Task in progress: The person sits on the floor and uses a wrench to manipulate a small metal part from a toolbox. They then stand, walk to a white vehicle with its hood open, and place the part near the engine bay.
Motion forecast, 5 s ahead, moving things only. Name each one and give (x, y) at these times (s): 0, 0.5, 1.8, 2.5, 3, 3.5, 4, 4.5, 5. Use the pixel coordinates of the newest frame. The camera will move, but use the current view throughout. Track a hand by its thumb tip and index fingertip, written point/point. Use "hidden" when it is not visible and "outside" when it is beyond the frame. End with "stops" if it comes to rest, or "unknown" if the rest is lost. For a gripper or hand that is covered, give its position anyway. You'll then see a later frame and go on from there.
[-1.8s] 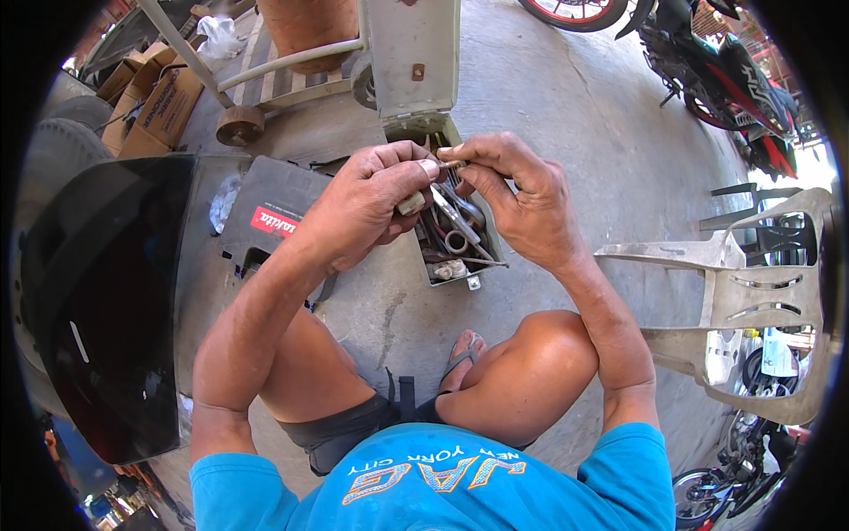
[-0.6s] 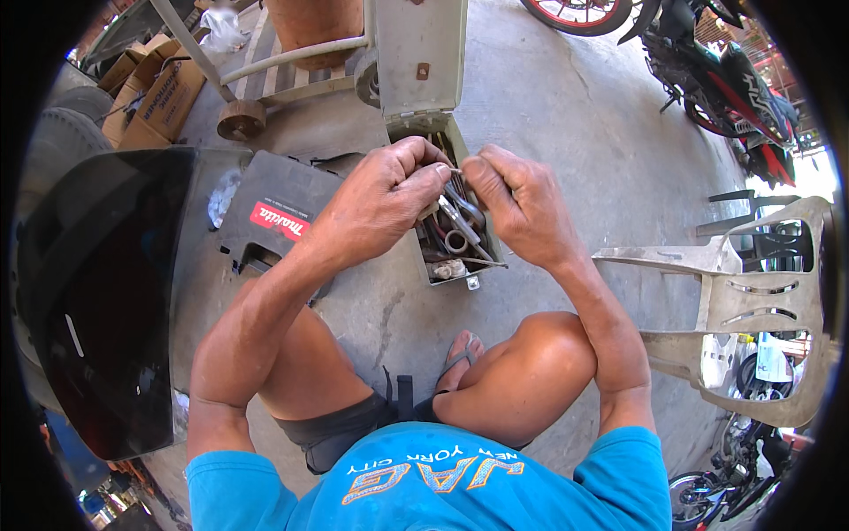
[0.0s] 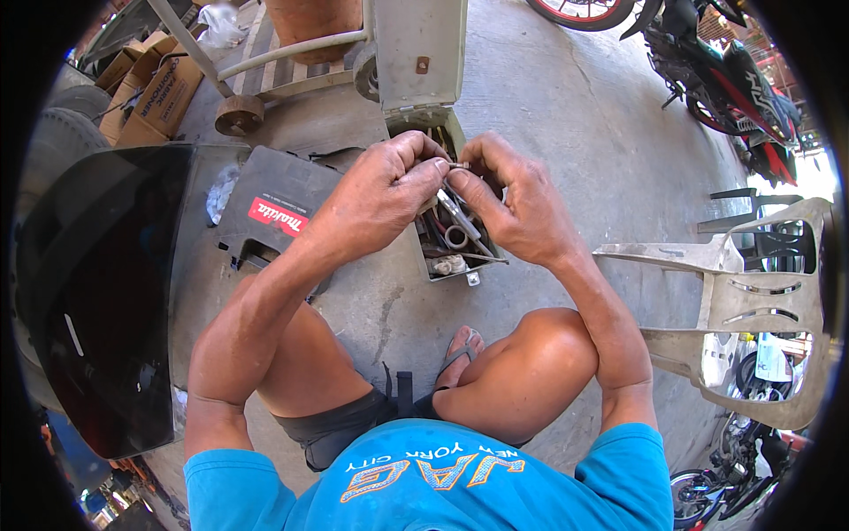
small brass-colored metal bracket: hidden hidden (445, 137) (451, 136) (457, 164) (467, 143) (465, 136) (460, 133) (457, 131)
small bolt with nut and spacer: (458, 165) hidden hidden (512, 132) hidden hidden hidden hidden hidden
left hand: (448, 165)/(444, 179) (453, 180)/(450, 178) (388, 104)/(450, 123) (430, 137)/(453, 119) (455, 175)/(461, 152) (448, 157)/(450, 140) (446, 136)/(442, 132) (445, 140)/(437, 143) (445, 128)/(438, 134)
right hand: (459, 161)/(470, 178) (463, 152)/(472, 193) (441, 182)/(435, 160) (526, 120)/(508, 116) (489, 137)/(475, 141) (488, 141)/(478, 139) (490, 132)/(478, 131) (488, 130)/(474, 133) (484, 126)/(468, 132)

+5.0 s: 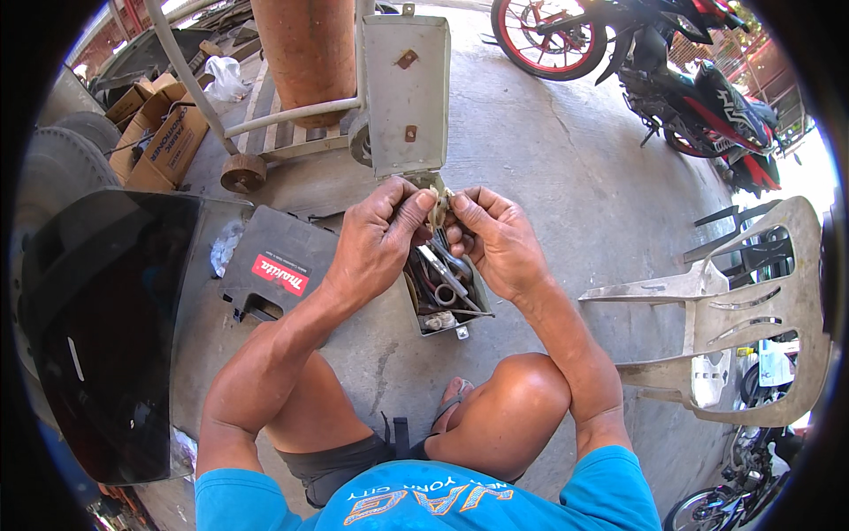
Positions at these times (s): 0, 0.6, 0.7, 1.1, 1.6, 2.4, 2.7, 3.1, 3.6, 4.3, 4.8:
small brass-colored metal bracket: (439, 202) (434, 193) (433, 193) (434, 192) (436, 196) (416, 185) (411, 180) (414, 179) (425, 184) (432, 188) (432, 188)
small bolt with nut and spacer: hidden (453, 197) (457, 199) (454, 205) (455, 207) (470, 188) (473, 185) (469, 201) stops
left hand: (428, 200)/(423, 205) (423, 191)/(426, 188) (419, 188)/(427, 187) (426, 196)/(433, 188) (434, 203)/(437, 193) (399, 189)/(421, 172) (392, 174)/(412, 165) (405, 175)/(413, 168) (416, 185)/(413, 177) (425, 194)/(418, 184) (427, 197)/(417, 186)
right hand: (462, 196)/(449, 202) (468, 193)/(457, 193) (471, 194)/(459, 193) (467, 198)/(454, 198) (469, 199)/(455, 200) (487, 193)/(470, 176) (490, 187)/(478, 176) (483, 190)/(475, 185) (472, 194)/(465, 192) stops

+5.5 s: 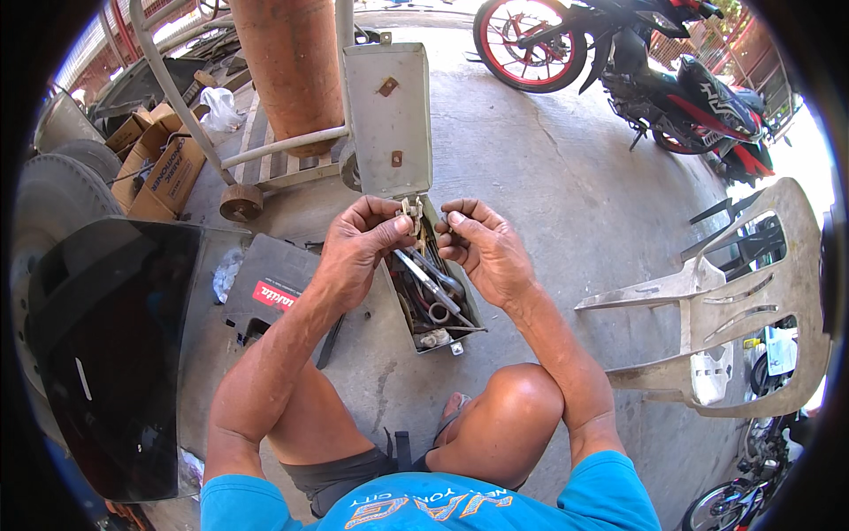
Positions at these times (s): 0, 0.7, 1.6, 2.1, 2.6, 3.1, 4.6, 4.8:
small brass-colored metal bracket: (411, 212) hidden (412, 213) (418, 221) (417, 267) (446, 411) hidden hidden
right hand: (458, 215)/(448, 208) (464, 210)/(447, 208) (463, 211)/(444, 208) (449, 212)/(441, 226) (428, 261)/(425, 271) (448, 423)/(451, 402) unknown

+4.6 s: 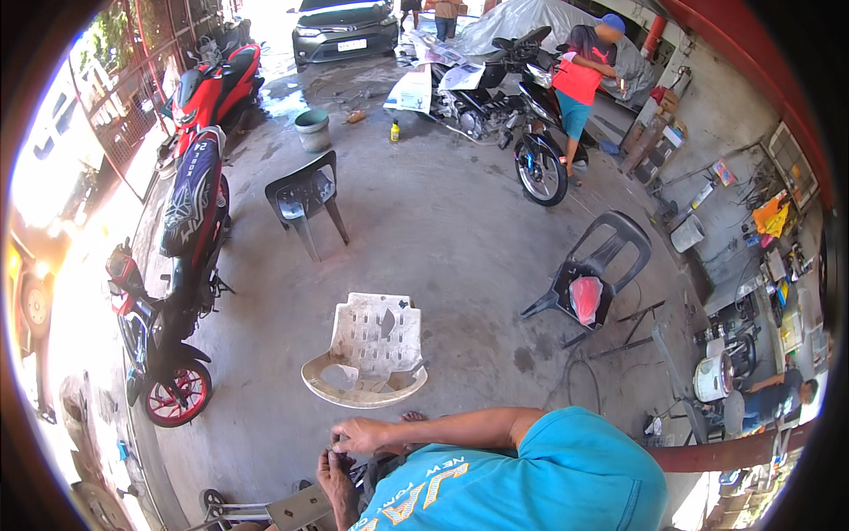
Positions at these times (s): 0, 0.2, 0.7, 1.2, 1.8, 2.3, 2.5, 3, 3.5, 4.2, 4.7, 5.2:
small brass-colored metal bracket: hidden hidden (235, 430) (182, 462) (141, 447) (131, 451) (146, 488) (151, 515) outside (112, 510) (97, 487) hidden
left hand: (328, 450)/(337, 446) (316, 430)/(324, 424) (235, 432)/(238, 425) (182, 460)/(184, 457) (140, 444)/(143, 443) (131, 451)/(134, 452) (145, 485)/(147, 485) (184, 513)/(187, 514) outside (111, 508)/(112, 508) (97, 490)/(99, 488) unknown
right hand: (337, 448)/(337, 440) (318, 424)/(322, 423) (237, 421)/(242, 423) (173, 421)/(176, 415) (128, 403)/(131, 409) (120, 391)/(122, 393) (100, 396)/(102, 399) (89, 416)/(92, 419) (124, 428)/(127, 427) (108, 465)/(112, 466) (108, 478)/(112, 478) (117, 500)/(121, 499)

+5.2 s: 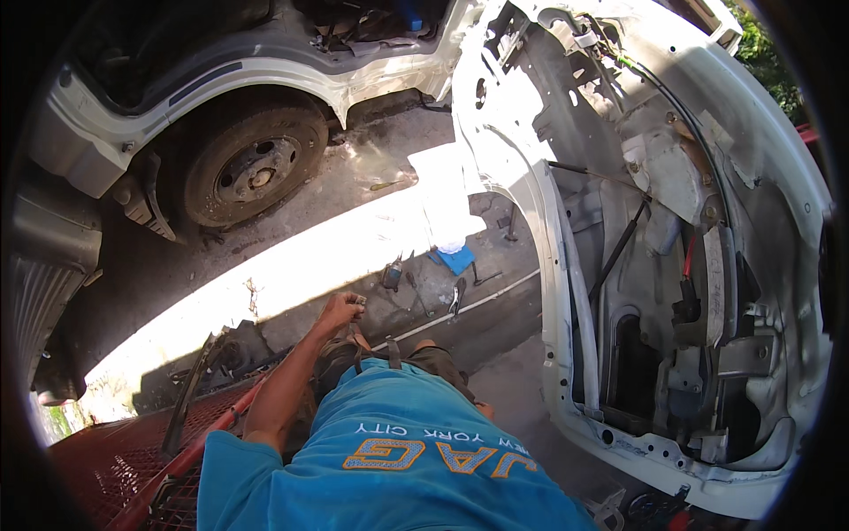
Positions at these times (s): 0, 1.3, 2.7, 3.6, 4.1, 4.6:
small brass-colored metal bracket: (359, 304) (326, 237) (353, 246) (378, 278) (402, 257) (438, 257)
left hand: (362, 307)/(362, 303) (326, 243)/(325, 240) (350, 254)/(352, 256) (376, 284)/(380, 283) (400, 261)/(401, 259) (437, 259)/(439, 252)
right hand: (472, 406)/(470, 403) (420, 384)/(420, 379) (396, 409)/(397, 405) (410, 310)/(404, 318) (415, 261)/(410, 274) (439, 257)/(438, 263)

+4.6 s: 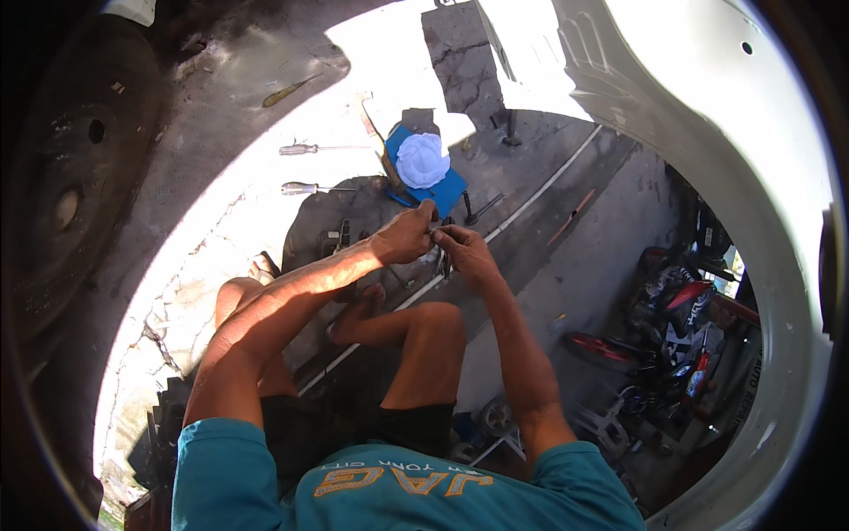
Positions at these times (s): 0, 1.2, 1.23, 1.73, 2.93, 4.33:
small brass-colored metal bracket: (432, 232) (404, 232) (403, 232) (404, 232) (381, 209) hidden
left hand: (429, 234)/(431, 215) (386, 204)/(383, 188) (385, 204)/(382, 188) (375, 191)/(376, 179) (362, 193)/(359, 174) (363, 192)/(358, 173)
right hand: (436, 232)/(431, 238) (403, 229)/(406, 225) (403, 228)/(406, 225) (415, 229)/(412, 228) (381, 216)/(376, 212) (442, 186)/(444, 184)

